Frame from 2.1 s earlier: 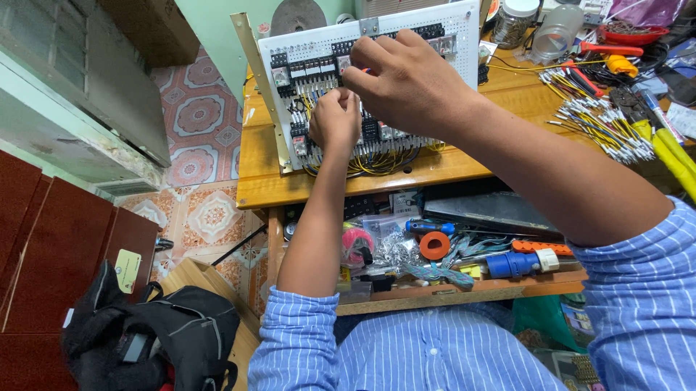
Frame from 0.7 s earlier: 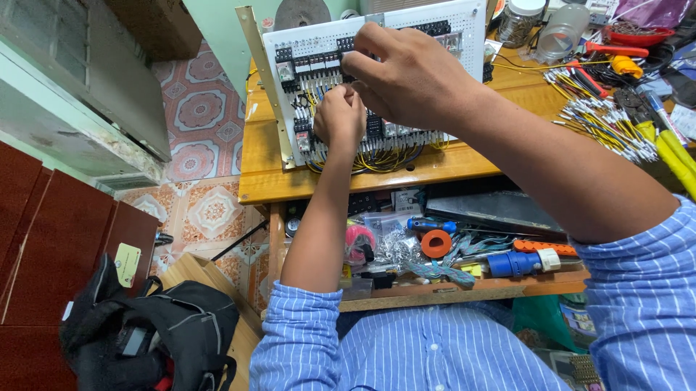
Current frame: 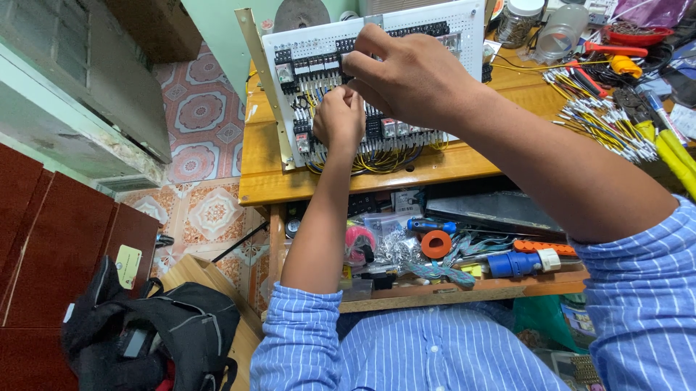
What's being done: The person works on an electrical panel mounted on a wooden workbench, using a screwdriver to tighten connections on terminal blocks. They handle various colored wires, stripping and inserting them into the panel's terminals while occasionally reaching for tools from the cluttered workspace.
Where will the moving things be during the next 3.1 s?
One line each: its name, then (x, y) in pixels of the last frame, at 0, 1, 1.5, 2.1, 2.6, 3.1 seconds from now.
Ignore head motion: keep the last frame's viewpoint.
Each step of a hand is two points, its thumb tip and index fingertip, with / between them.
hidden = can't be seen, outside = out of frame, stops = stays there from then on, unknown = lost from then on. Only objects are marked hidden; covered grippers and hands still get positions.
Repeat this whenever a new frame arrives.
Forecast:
left hand: (355, 96)/(358, 101) (358, 90)/(362, 100) (360, 91)/(362, 103) (356, 88)/(359, 95) (355, 86)/(356, 86) (352, 94)/(360, 91)
right hand: (348, 79)/(356, 64) (364, 71)/(362, 62) (365, 73)/(363, 64) (365, 73)/(361, 65) (368, 72)/(363, 62) (345, 86)/(365, 56)

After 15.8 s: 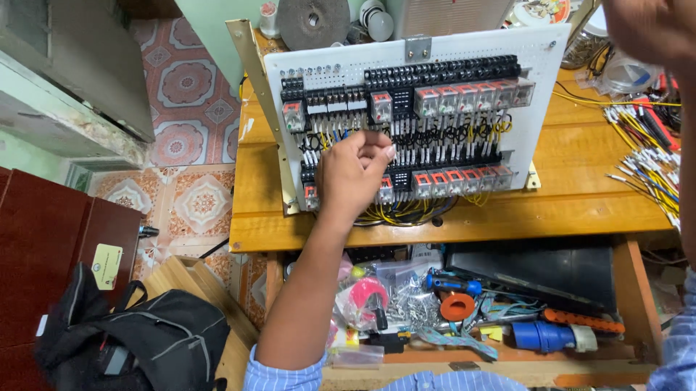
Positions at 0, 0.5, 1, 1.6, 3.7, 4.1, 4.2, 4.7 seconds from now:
orange and blue screwdriver: hidden (489, 230) (439, 224) (438, 231) hidden (533, 122) (506, 168) (434, 227)

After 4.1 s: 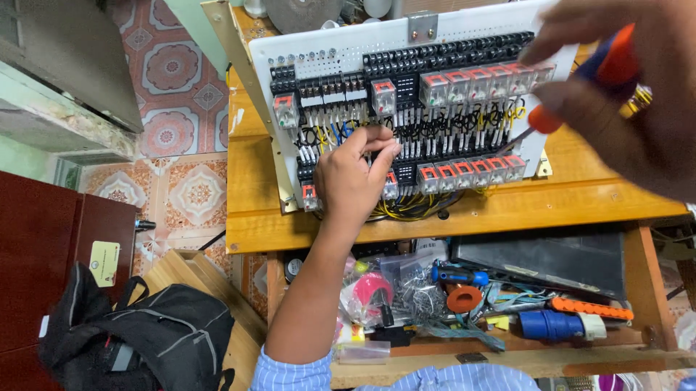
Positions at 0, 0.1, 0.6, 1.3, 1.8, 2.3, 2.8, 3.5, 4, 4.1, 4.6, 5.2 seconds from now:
orange and blue screwdriver: (547, 117) (518, 174) (439, 237) (413, 240) (419, 240) (425, 240) (420, 231) (459, 287) (584, 270) (570, 252) (548, 248) (525, 245)
right hand: (529, 127)/(523, 93) (513, 184)/(507, 149) (445, 277)/(447, 261) (423, 279)/(420, 273) (405, 264)/(388, 262) (429, 255)/(415, 253) (431, 260)/(414, 258) (476, 308)/(480, 317) (647, 278)/(680, 282) (630, 253)/(660, 259) (595, 245)/(616, 241) (563, 256)/(585, 256)

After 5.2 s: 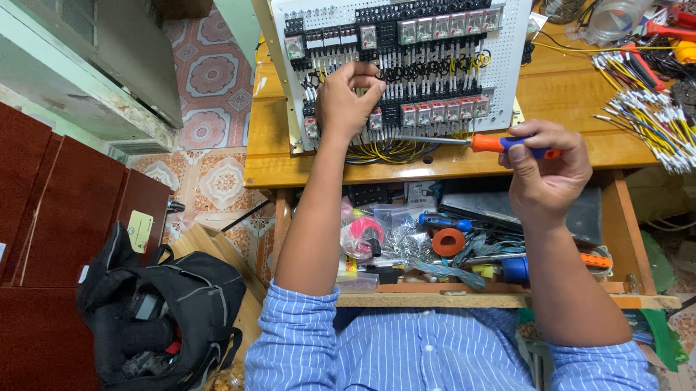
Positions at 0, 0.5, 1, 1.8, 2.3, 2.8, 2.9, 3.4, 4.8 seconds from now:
orange and blue screwdriver: (485, 143) (428, 132) (416, 126) hidden hidden (392, 125) (403, 143) (533, 145) (520, 143)
right hand: (514, 148)/(532, 147) (437, 155)/(431, 161) (424, 150)/(418, 157) (393, 140)/(381, 126) (382, 140)/(394, 134) (384, 148)/(399, 143) (400, 159)/(420, 147) (574, 116)/(558, 125) (550, 118)/(538, 124)

